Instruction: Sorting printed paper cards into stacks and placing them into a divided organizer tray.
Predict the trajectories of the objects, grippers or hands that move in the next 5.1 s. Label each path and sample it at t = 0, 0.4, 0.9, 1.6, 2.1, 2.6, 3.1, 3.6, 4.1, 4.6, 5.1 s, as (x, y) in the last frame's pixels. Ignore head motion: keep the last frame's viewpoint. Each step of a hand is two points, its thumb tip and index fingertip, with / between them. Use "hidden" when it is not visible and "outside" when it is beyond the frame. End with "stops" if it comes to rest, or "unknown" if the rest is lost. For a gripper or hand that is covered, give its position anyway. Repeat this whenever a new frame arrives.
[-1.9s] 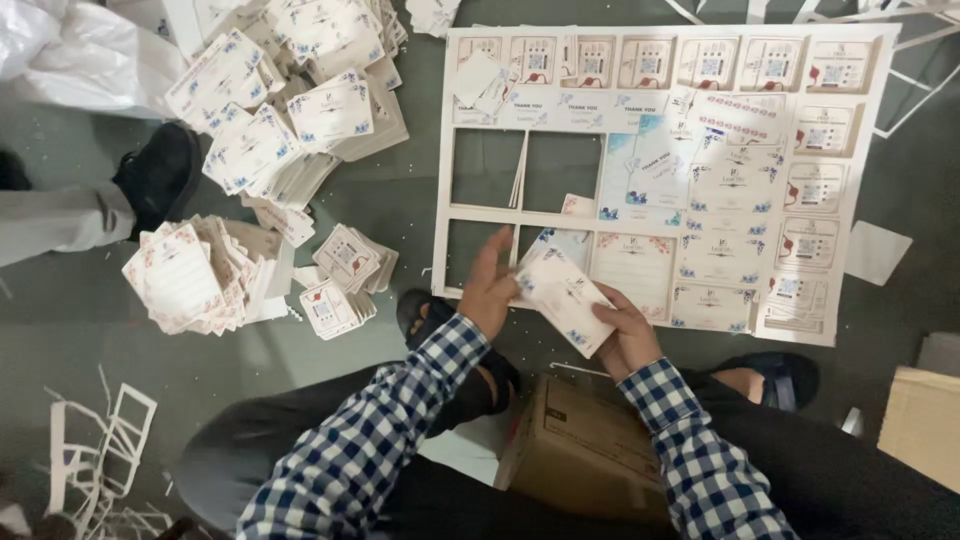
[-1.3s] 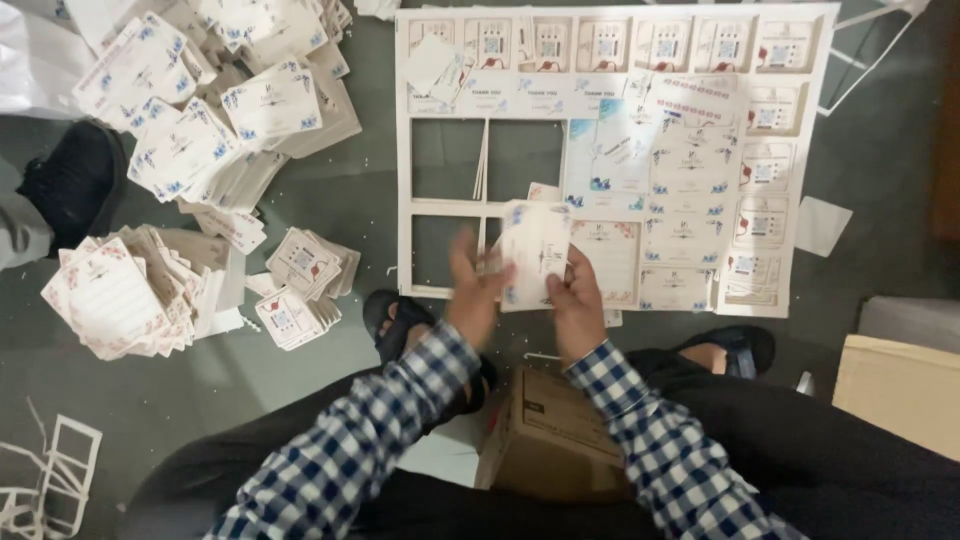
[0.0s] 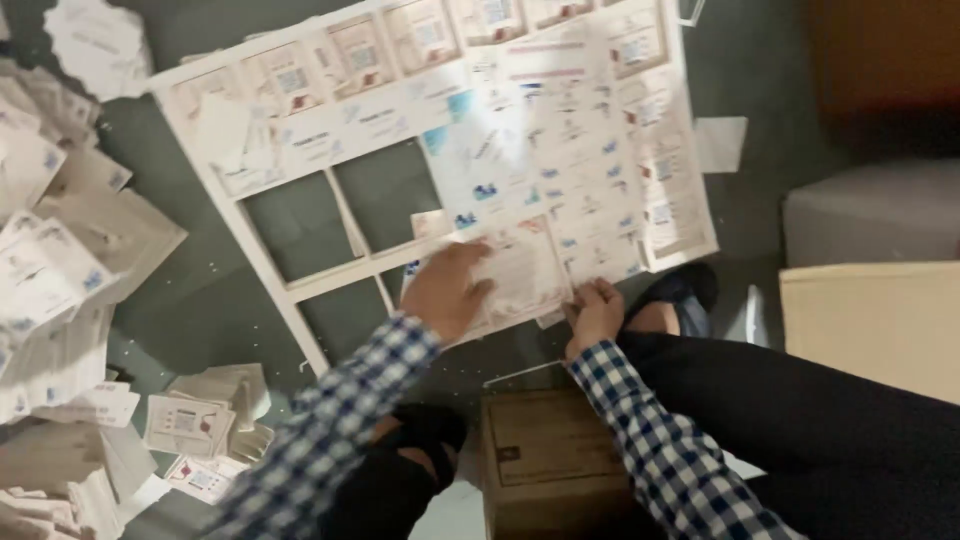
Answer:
die-cut card sheet stack (divided tray): (453, 172) (453, 172) (453, 172) (453, 172) (453, 172) (487, 176) (483, 175) (480, 171) (472, 166) (482, 176) (482, 174)
stack of blue floral cards: (605, 264) (605, 264) (618, 261) (614, 260) (615, 254) (611, 239) (607, 232) (616, 250) (507, 226) (331, 246) outside
left hand: (487, 284)/(483, 253) (574, 261)/(566, 219) (584, 258)/(585, 211) (589, 251)/(592, 212) (586, 252)/(588, 209) (597, 258)/(587, 204) (611, 255)/(598, 214) (616, 250)/(610, 240) (508, 214)/(496, 196) (319, 249)/(300, 229) outside
right hand: (586, 288)/(596, 282) (609, 243)/(595, 245) (588, 246)/(593, 245) (612, 241)/(608, 244) (616, 236)/(620, 238) (634, 236)/(627, 228) (641, 234)/(618, 218) (646, 239)/(629, 242) (618, 224)/(609, 223) (598, 237)/(598, 241) (614, 244)/(602, 244)

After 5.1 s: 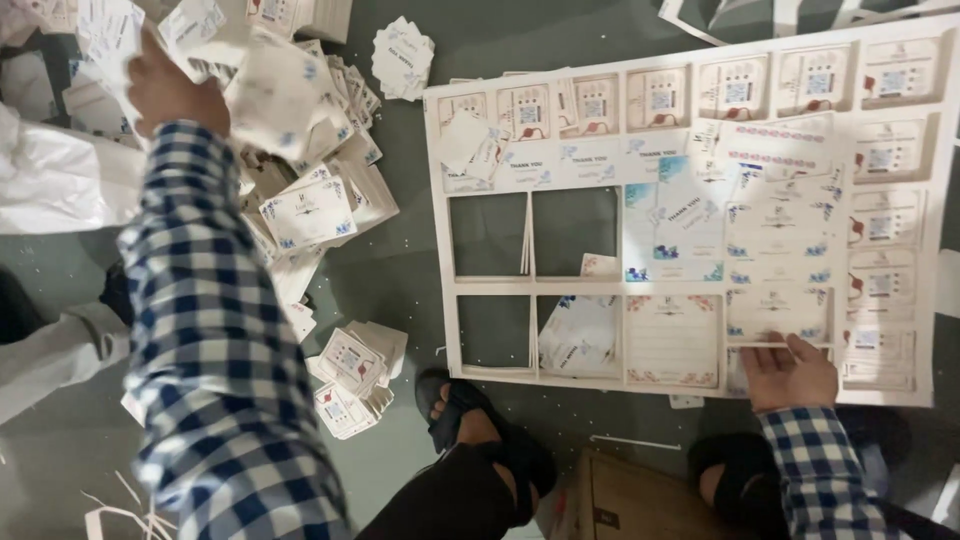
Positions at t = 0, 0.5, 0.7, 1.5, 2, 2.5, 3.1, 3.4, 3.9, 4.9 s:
die-cut card sheet stack (divided tray): (669, 222) (657, 220) (686, 231) (774, 249) (770, 252) (746, 245) (684, 228) (713, 226) (758, 236) (722, 230)
stack of blue floral cards: (778, 256) (778, 256) (778, 256) (805, 265) (811, 267) (793, 265) (761, 257) (778, 253) (797, 253) (768, 253)
left hand: (210, 77)/(164, 26) (673, 322)/(680, 277) (745, 325)/(761, 286) (808, 287)/(835, 255) (809, 296)/(843, 243) (808, 301)/(826, 237) (716, 326)/(720, 285) (763, 294)/(778, 253) (808, 292)/(822, 225) (793, 241)/(785, 216)
right hand: (795, 338)/(778, 333) (789, 329)/(789, 335) (817, 335)/(806, 323) (850, 334)/(821, 298) (878, 342)/(828, 295) (839, 326)/(803, 304) (771, 295)/(774, 290) (806, 286)/(796, 295) (818, 289)/(819, 292) (809, 281)/(797, 266)

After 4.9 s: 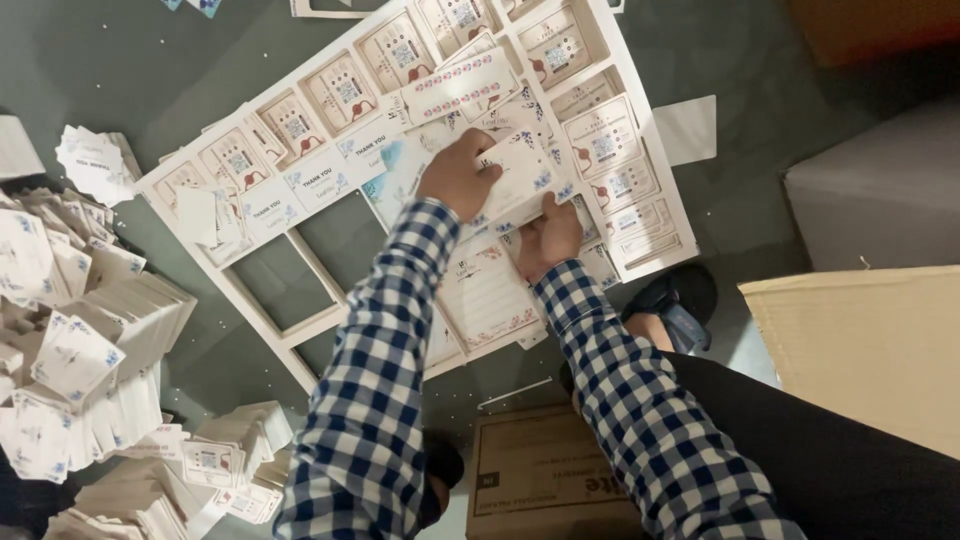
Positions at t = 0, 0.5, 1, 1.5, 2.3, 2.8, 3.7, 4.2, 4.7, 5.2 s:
die-cut card sheet stack (divided tray): (432, 189) (434, 193) (434, 190) (435, 192) (430, 191) (452, 187) (465, 178) stops
stack of blue floral cards: (521, 181) (534, 180) (541, 176) (536, 181) (526, 132) (379, 239) outside (6, 226) (29, 228) (5, 276)
left hand: (499, 171)/(487, 151) (523, 197)/(523, 157) (551, 206)/(541, 165) (546, 194)/(538, 154) (522, 113)/(522, 92) (375, 236)/(359, 204) outside (47, 250)/outside (44, 238)/outside (57, 312)/outside
right hand: (550, 194)/(543, 184) (567, 195)/(535, 179) (592, 180)/(535, 177) (580, 176)/(547, 170) (572, 188)/(551, 182) (549, 194)/(549, 190) (160, 279)/(165, 272) (60, 240)/(72, 231) (50, 234)/(46, 201) (46, 302)/(34, 231)

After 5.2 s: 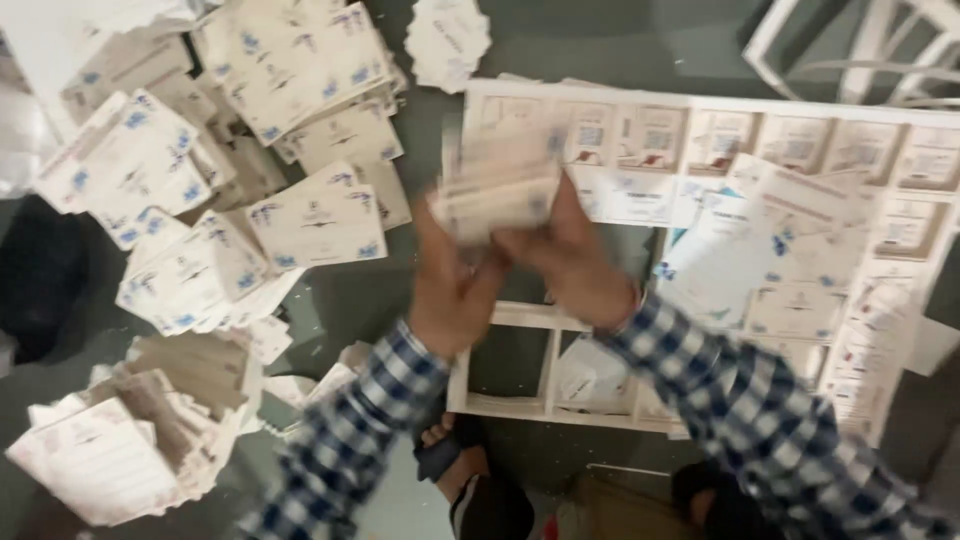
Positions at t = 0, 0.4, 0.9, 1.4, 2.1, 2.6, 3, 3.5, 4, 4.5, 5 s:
stack of blue floral cards: (501, 183) (531, 292) (536, 299) (632, 13) (603, 31) stops
stack of blue floral cards: hidden hidden hidden hidden (309, 60) (335, 66) (340, 69) (351, 72) (393, 63) (536, 280) (530, 292)
left hand: (498, 245)/(455, 173) (528, 311)/(509, 272) (520, 306)/(515, 288) (600, 39)/outside (474, 16)/(472, 10) (316, 118)/outside (330, 127)/(298, 0) (329, 106)/(326, 22) (404, 118)/(372, 52) (533, 303)/(510, 256) (517, 302)/(473, 245)
right hand: (503, 230)/(524, 143) (551, 312)/(543, 268) (549, 305)/(541, 283) (580, 238)/(587, 205) (526, 305)/(530, 268) (530, 310)/(535, 271) (532, 306)/(537, 268) (531, 306)/(536, 267) (543, 311)/(542, 275) (555, 306)/(557, 265) (558, 300)/(552, 283)

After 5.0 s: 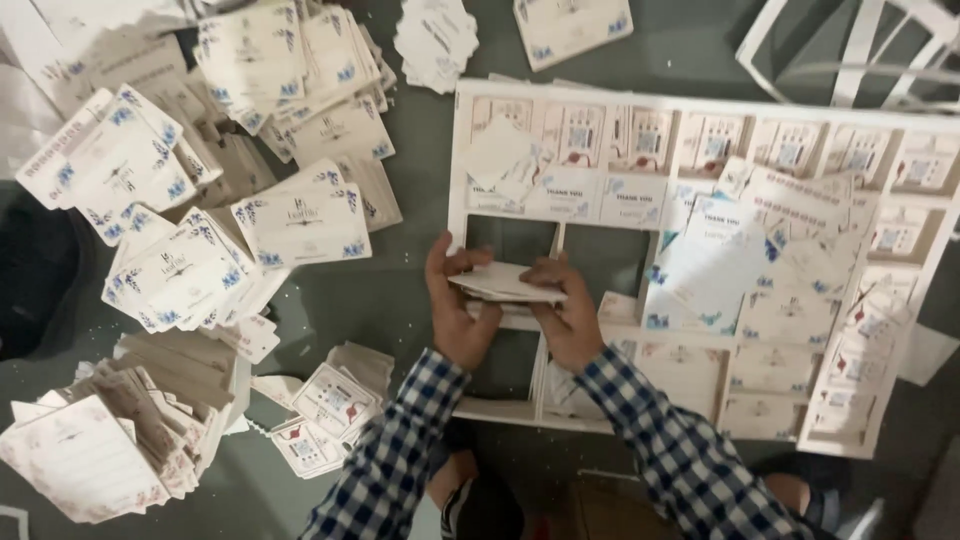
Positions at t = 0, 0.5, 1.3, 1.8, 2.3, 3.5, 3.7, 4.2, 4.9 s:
stack of blue floral cards: (507, 283) (503, 283) (512, 287) (523, 295) (503, 305) (580, 73) outside (581, 14) (581, 14)
thick stack of blue floral cards: (262, 57) (262, 57) (262, 57) (262, 57) (262, 57) (262, 57) (262, 57) (262, 57) (304, 84)
left hand: (494, 293)/(447, 235) (491, 286)/(471, 249) (508, 293)/(499, 272) (510, 305)/(490, 265) (491, 314)/(445, 269) (546, 95)/(543, 24) outside (377, 51)/(380, 11) (296, 120)/(250, 5)
right hand: (536, 292)/(529, 274) (540, 301)/(529, 274) (525, 296)/(533, 262) (553, 296)/(566, 257) (523, 356)/(535, 318) (576, 272)/(611, 224) (570, 272)/(611, 235) (553, 285)/(592, 246) (555, 287)/(595, 247)

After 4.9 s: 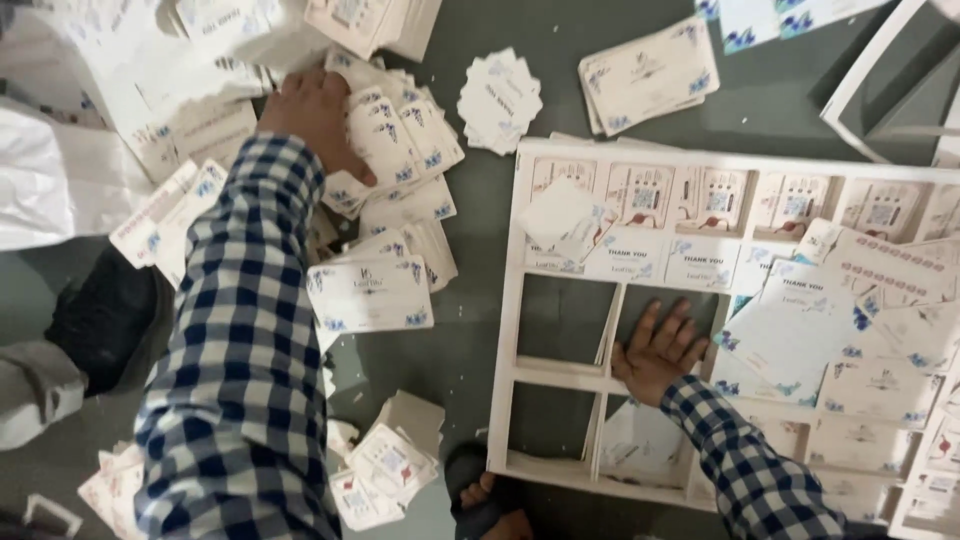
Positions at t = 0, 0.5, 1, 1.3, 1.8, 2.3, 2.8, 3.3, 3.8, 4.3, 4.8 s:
thick stack of blue floral cards: (375, 143) (377, 151) (487, 313) (588, 356) (577, 352) (580, 358) (583, 354) (653, 303) (666, 71) (657, 74) (657, 74)
left hand: (373, 188)/(339, 85) (375, 185)/(352, 105) (508, 382)/(466, 312) (588, 383)/(557, 329) (587, 370)/(560, 325) (588, 379)/(569, 323) (585, 362)/(581, 317) (631, 334)/(622, 265) (649, 86)/(634, 78) (564, 112)/(510, 73) (390, 193)/(387, 65)
right hand: (612, 346)/(655, 306) (608, 344)/(648, 305) (651, 400)/(684, 318) (591, 387)/(607, 330) (586, 391)/(609, 325) (584, 388)/(602, 327) (591, 367)/(597, 324) (679, 316)/(690, 262) (631, 337)/(677, 297) (615, 333)/(659, 300) (618, 336)/(667, 302)

